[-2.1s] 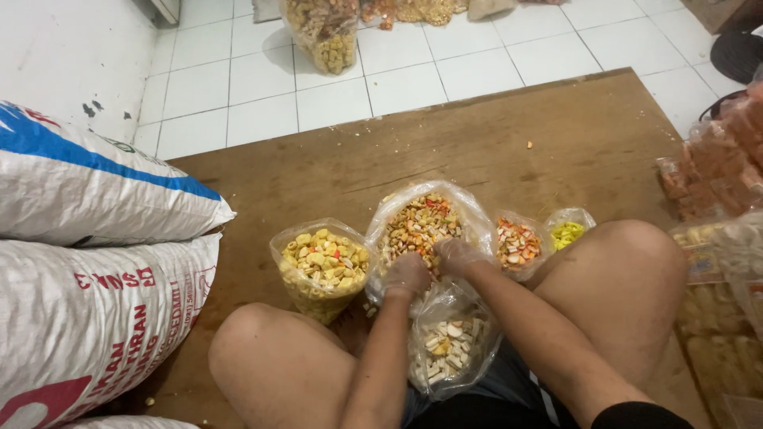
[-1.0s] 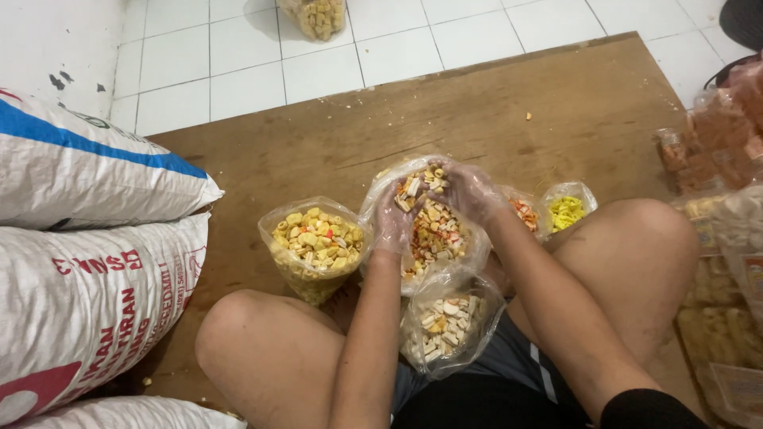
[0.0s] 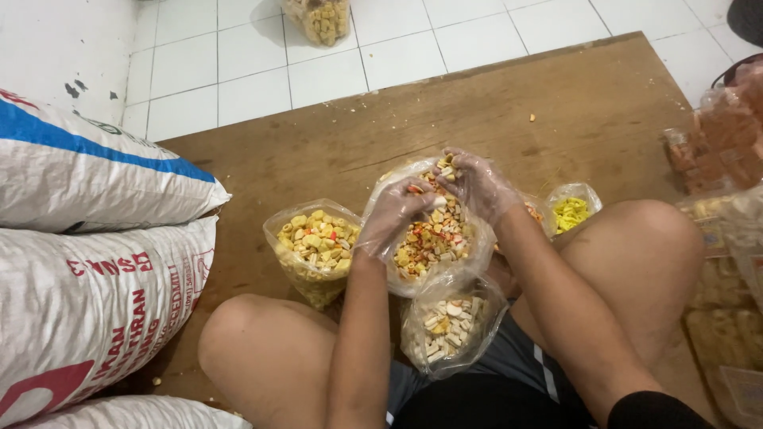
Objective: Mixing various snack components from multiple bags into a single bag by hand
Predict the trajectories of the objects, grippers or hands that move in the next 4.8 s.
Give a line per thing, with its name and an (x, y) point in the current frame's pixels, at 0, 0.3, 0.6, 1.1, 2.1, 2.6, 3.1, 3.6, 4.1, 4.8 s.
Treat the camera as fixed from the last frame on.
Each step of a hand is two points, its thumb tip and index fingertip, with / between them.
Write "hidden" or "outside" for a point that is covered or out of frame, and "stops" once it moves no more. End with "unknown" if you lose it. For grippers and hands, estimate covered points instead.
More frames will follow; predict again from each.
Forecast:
handful of mixed snack pieces: (423, 193) (448, 236) (440, 212) (405, 196) (405, 198) (395, 213) (409, 199) (415, 183) (420, 183) (426, 200)
left hand: (436, 199)/(429, 190) (467, 252)/(464, 245) (461, 223)/(457, 221) (409, 179)/(405, 181) (405, 177)/(399, 179) (423, 207)/(406, 203) (394, 179)/(404, 183) (394, 167)/(412, 169) (403, 174)/(416, 178) (423, 175)/(423, 180)
right hand: (453, 164)/(446, 153) (454, 160)/(445, 151) (450, 164)/(441, 154) (455, 162)/(439, 152) (434, 222)/(423, 206) (391, 207)/(383, 197) (421, 138)/(403, 135) (417, 193)/(415, 169) (435, 180)/(434, 173) (430, 192)/(431, 182)

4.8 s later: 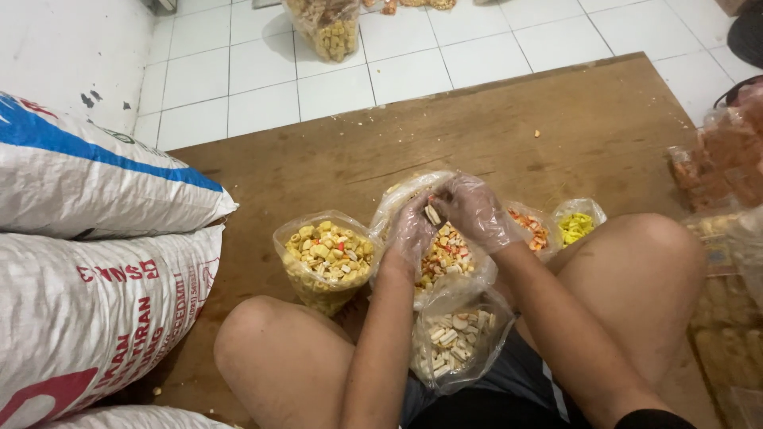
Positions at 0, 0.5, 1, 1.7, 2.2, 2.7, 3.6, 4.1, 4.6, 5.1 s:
handful of mixed snack pieces: (432, 213) (430, 214) (428, 204) (421, 200) (413, 199) (398, 194) (395, 187) (392, 179) stops
left hand: (428, 189)/(429, 194) (418, 191)/(428, 192) (406, 186)/(426, 181) (403, 182)/(422, 175) (390, 184)/(413, 175) (372, 179)/(398, 167) (360, 182)/(385, 157) stops
right hand: (434, 205)/(435, 196) (425, 208)/(430, 201) (433, 196)/(433, 189) (488, 205)/(487, 195) (450, 198)/(448, 180) (446, 267)/(443, 265) (398, 211)/(405, 197) (439, 183)/(443, 171) (468, 215)/(471, 205) (485, 198)/(484, 191)

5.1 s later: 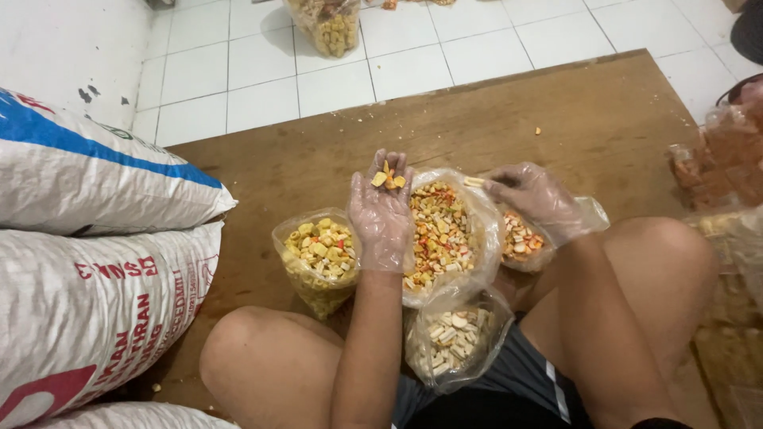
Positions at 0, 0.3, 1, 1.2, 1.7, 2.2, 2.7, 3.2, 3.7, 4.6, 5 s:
clear bag of pale yellow snacks: (318, 259) (318, 259) (318, 259) (318, 259) (318, 259) (318, 259) (318, 259) (318, 259) (326, 260) (326, 237) (332, 232)
handful of mixed snack pieces: (387, 179) (390, 180) (418, 187) (421, 188) hidden hidden hidden hidden hidden hidden hidden
left hand: (356, 177)/(381, 156) (356, 176)/(382, 156) (386, 179)/(413, 159) (390, 181)/(415, 164) (442, 206)/(442, 213) (387, 231)/(385, 239) (344, 241)/(340, 245) (341, 237)/(337, 243) (292, 229)/(275, 239) (276, 207)/(279, 211) (283, 208)/(286, 211)
right hand: (486, 198)/(485, 191) (527, 207)/(537, 207) (432, 198)/(432, 171) (419, 205)/(421, 174) (458, 176)/(462, 160) (467, 207)/(463, 186) (445, 218)/(439, 196) (415, 243)/(410, 219) (369, 262)/(384, 260) (375, 224)/(376, 228) (378, 223)/(376, 224)

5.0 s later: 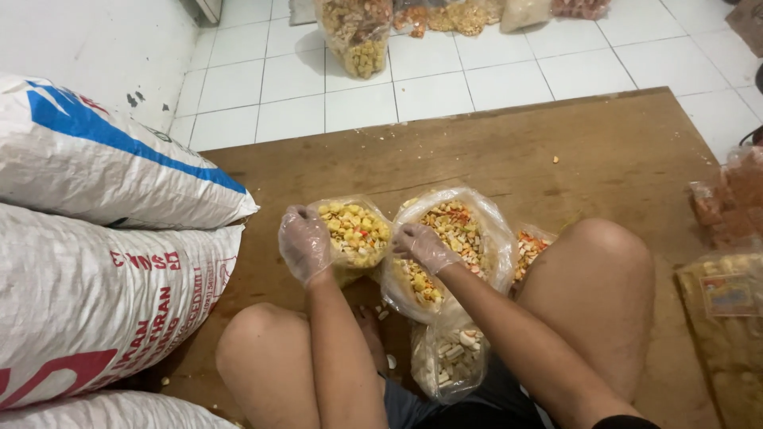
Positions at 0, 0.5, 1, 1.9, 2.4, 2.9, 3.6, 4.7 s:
left hand: (306, 211)/(308, 215) (376, 233)/(375, 239) (384, 228)/(383, 237) (378, 238)/(379, 246) (412, 247)/(407, 258) (449, 270)/(438, 272) (445, 280)/(436, 278) (444, 214)/(437, 208)
right hand: (394, 233)/(392, 234) (396, 235)/(395, 241) (396, 237)/(398, 244) (401, 242)/(404, 248) (421, 245)/(426, 239) (453, 266)/(454, 260) (444, 271)/(447, 270) (470, 189)/(476, 174)

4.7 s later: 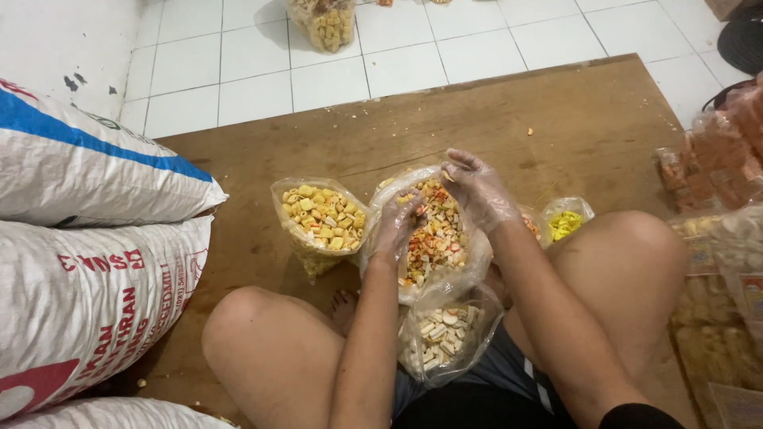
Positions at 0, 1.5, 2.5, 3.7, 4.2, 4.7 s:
handful of mixed snack pieces: (412, 203) (412, 196) (418, 197) (408, 233) (401, 195) (401, 193)
left hand: (421, 195)/(414, 190) (426, 190)/(420, 184) (398, 174)/(419, 174) (387, 192)/(414, 191) (379, 185)/(402, 174) (388, 177)/(400, 176)
right hand: (447, 168)/(451, 152) (426, 192)/(426, 180) (493, 186)/(496, 185) (408, 229)/(403, 221) (408, 189)/(408, 164) (402, 207)/(403, 191)

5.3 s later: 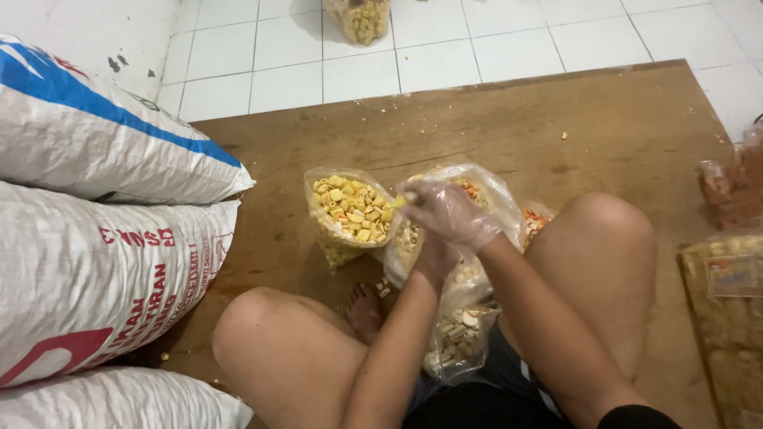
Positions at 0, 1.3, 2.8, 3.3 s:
handful of mixed snack pieces: hidden (419, 179) (436, 184) (438, 192)
left hand: (417, 186)/(435, 186) (376, 183)/(406, 151) (407, 178)/(433, 155) (418, 177)/(439, 164)
right hand: (409, 219)/(406, 199) (429, 204)/(433, 180) (450, 190)/(449, 178) (447, 194)/(451, 187)

